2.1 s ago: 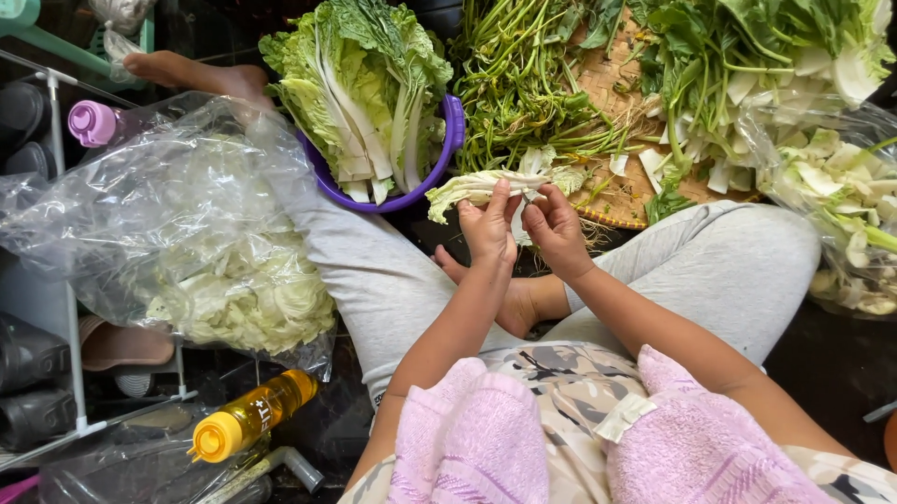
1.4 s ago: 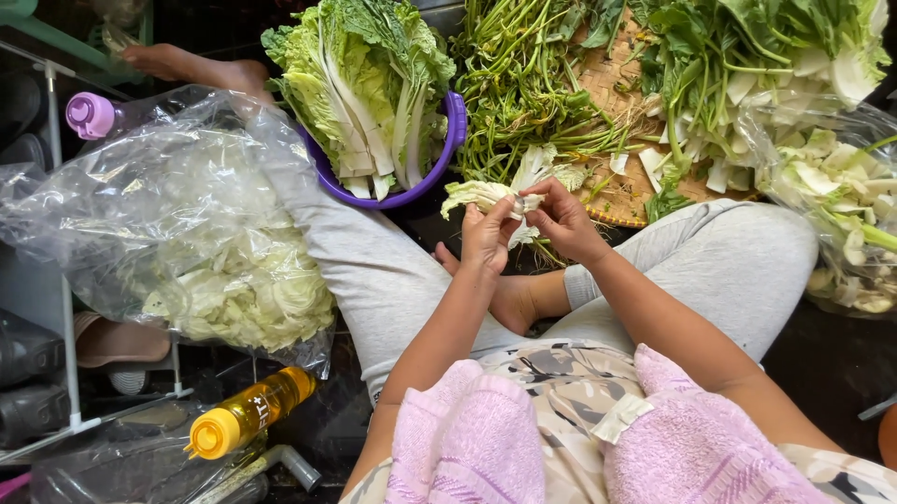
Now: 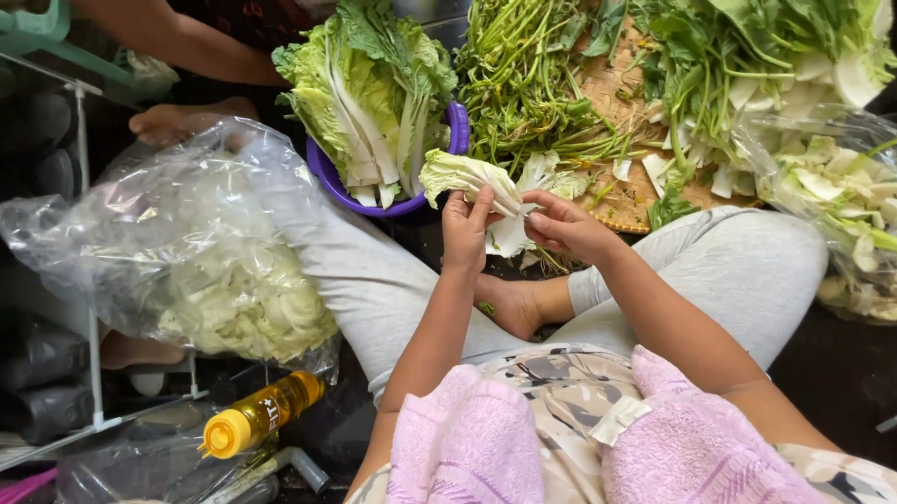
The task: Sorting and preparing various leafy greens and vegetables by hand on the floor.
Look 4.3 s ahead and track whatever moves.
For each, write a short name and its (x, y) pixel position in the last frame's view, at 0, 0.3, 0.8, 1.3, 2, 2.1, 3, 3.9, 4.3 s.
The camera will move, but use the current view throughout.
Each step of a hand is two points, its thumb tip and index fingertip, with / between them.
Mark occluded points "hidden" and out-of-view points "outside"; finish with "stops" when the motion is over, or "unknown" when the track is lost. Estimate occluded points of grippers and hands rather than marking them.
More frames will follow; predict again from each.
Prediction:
pale folded napa cabbage leaf: (469, 179) (469, 183) (489, 187) (501, 192) (509, 195) (510, 194) (542, 170) hidden hidden
left hand: (489, 188)/(485, 179) (485, 188)/(482, 182) (502, 195)/(500, 197) (514, 204)/(513, 207) (506, 197)/(503, 199) (509, 198)/(506, 200) (488, 202)/(488, 206) (541, 237)/(542, 226) (620, 171)/(611, 145)
right hand: (533, 218)/(513, 200) (528, 226)/(507, 207) (526, 225)/(515, 200) (524, 218)/(522, 197) (520, 216)/(517, 177) (523, 216)/(525, 172) (548, 192)/(553, 162) (695, 120)/(706, 94) (665, 98)/(659, 79)

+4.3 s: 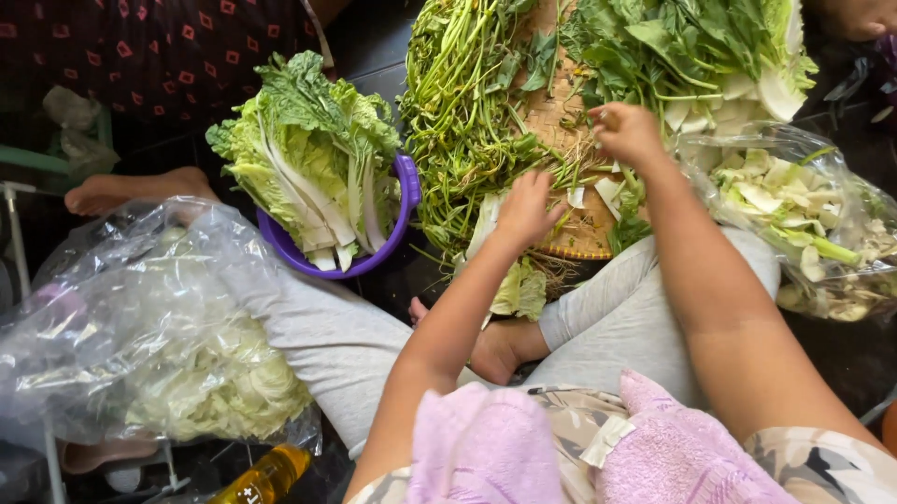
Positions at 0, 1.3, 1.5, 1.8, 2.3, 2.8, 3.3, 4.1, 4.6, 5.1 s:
small paring knife: hidden (585, 136) (579, 144) (574, 128) (579, 154) hidden hidden hidden hidden hidden
dark green leaf sprig: (540, 62) (566, 45) (542, 59) (544, 91) (570, 152) (735, 9) hidden hidden hidden hidden
bunch of dark leafy greens: (652, 49) (652, 49) (652, 49) (652, 49) (652, 49) (652, 49) (625, 51) (564, 43) (550, 86) (550, 86)
left hand: (565, 208)/(554, 183) (542, 84)/(551, 72) (526, 103)/(525, 77) (531, 112)/(523, 85) (553, 190)/(554, 181) (594, 143)/(578, 134) (670, 29)/(588, 78) (581, 70)/(520, 38) (723, 67)/(643, 54) (557, 168)/(557, 169)
right hand: (595, 135)/(587, 116) (585, 155)/(592, 151) (579, 165)/(584, 153) (551, 140)/(546, 136) (561, 176)/(561, 176) (714, 47)/(745, 14) (678, 84)/(681, 57) (669, 82)/(662, 68) (730, 76)/(791, 43) (676, 79)/(677, 84)

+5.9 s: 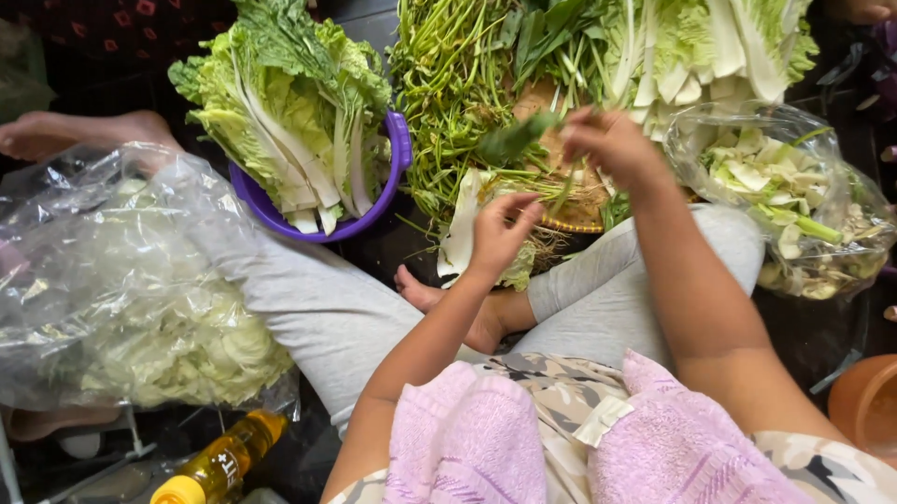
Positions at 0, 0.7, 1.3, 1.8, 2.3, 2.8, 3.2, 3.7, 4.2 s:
broad white napa cabbage leaf: (460, 224) (478, 215) (474, 210) (434, 198) (435, 216) (455, 226) (465, 234) (481, 238) (465, 215)
left hand: (543, 205)/(540, 195) (463, 243)/(450, 243) (464, 223)/(449, 213) (469, 235)/(433, 228) (476, 236)/(408, 229) (490, 249)/(427, 233) (494, 258)/(436, 238) (470, 245)/(462, 238) (466, 245)/(456, 228)
right hand: (562, 139)/(562, 130) (569, 86)/(570, 74) (513, 284)/(502, 265) (517, 291)/(507, 256) (523, 281)/(515, 255) (529, 273)/(525, 247) (533, 269)/(527, 247) (522, 275)/(510, 258) (525, 269)/(523, 234)

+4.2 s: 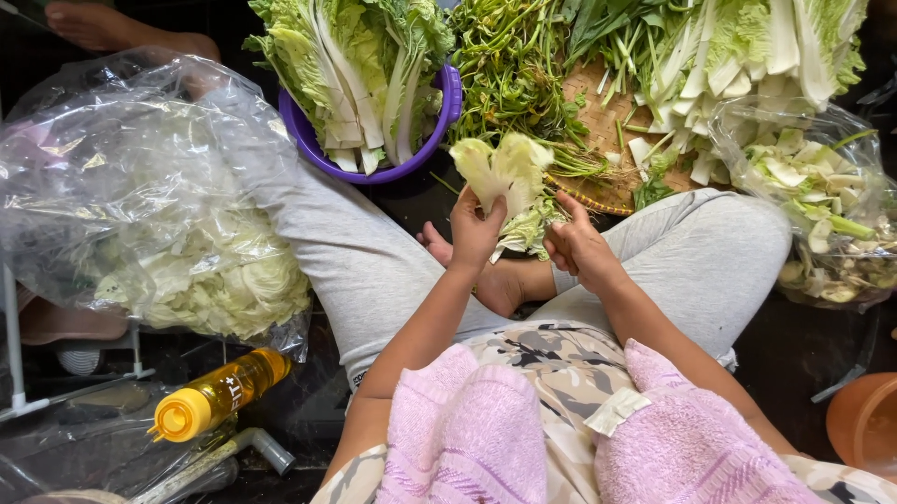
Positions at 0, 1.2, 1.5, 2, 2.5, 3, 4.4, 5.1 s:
broad white napa cabbage leaf: (502, 174) (516, 175) (534, 188) (537, 200) (552, 214) (566, 215) (557, 193) hidden
left hand: (501, 199)/(494, 180) (505, 178)/(513, 183) (516, 182)/(531, 196) (509, 167)/(515, 173) (530, 193)/(532, 202) (547, 204)/(549, 209) (569, 192)/(550, 183) (531, 221)/(519, 208)
right hand: (558, 225)/(559, 194) (540, 241)/(542, 217) (545, 242)/(547, 208) (554, 246)/(554, 212) (611, 300)/(607, 266) (614, 317)/(610, 284) (574, 220)/(577, 211) unknown

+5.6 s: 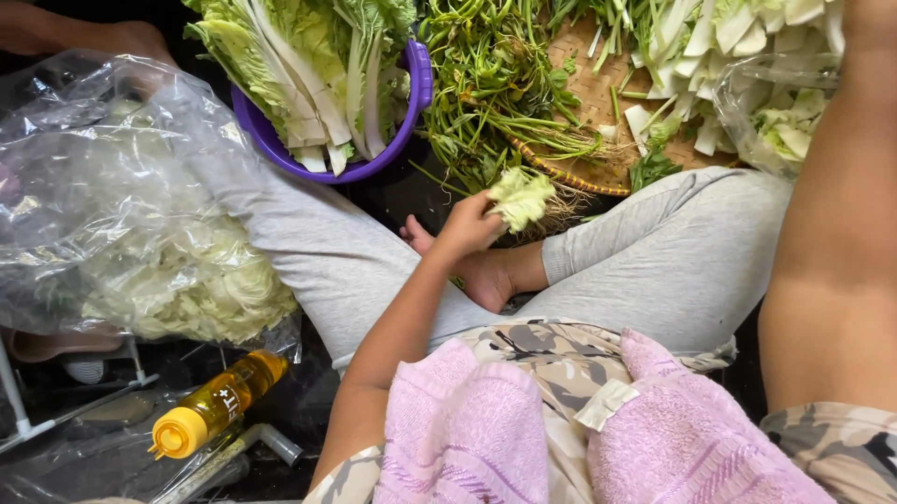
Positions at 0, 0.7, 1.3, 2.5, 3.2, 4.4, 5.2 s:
small crinkled napa cabbage leaf: (520, 197) (498, 184) (483, 195) hidden hidden hidden hidden
small paring knife: hidden hidden (548, 195) hidden (547, 162) (509, 215) hidden
long green stem: hidden (436, 186) (436, 186) (436, 186) (451, 186) (430, 218) (451, 175)
left hand: (497, 220)/(501, 202) (494, 211)/(505, 199) (437, 189)/(465, 182) (460, 202)/(457, 203) (468, 182)/(459, 178) (493, 205)/(443, 194) (488, 222)/(458, 156)

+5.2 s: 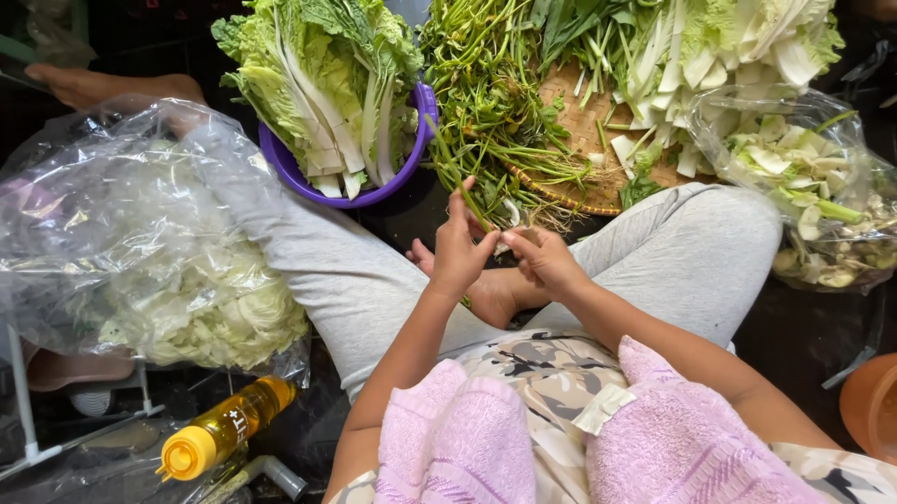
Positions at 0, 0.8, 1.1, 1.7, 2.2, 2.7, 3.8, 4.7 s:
small paring knife: hidden hidden (622, 31) (547, 43) (582, 14) hidden hidden hidden
bunch of dark leafy greens: (584, 39) outside outside (620, 34) stops
long green stem: (460, 189) (491, 178) (488, 171) (532, 54) hidden hidden hidden hidden
heap of water spinach stems: (485, 91) (485, 91) (485, 91) (485, 91) outside (455, 40) (459, 108) (459, 108)
left hand: (494, 236)/(465, 175) (516, 217)/(501, 159) (511, 208)/(498, 154) (550, 112)/(545, 92) (508, 74)/(523, 25) (467, 52)/(476, 8) (466, 227)/(460, 213) (487, 221)/(485, 217)
right hand: (505, 234)/(506, 232) (543, 65)/(535, 41) (608, 41)/(630, 28) (529, 73)/(531, 78) (564, 29)/(571, 15) (551, 126)/(553, 127) (491, 220)/(498, 205) (502, 203)/(505, 204)

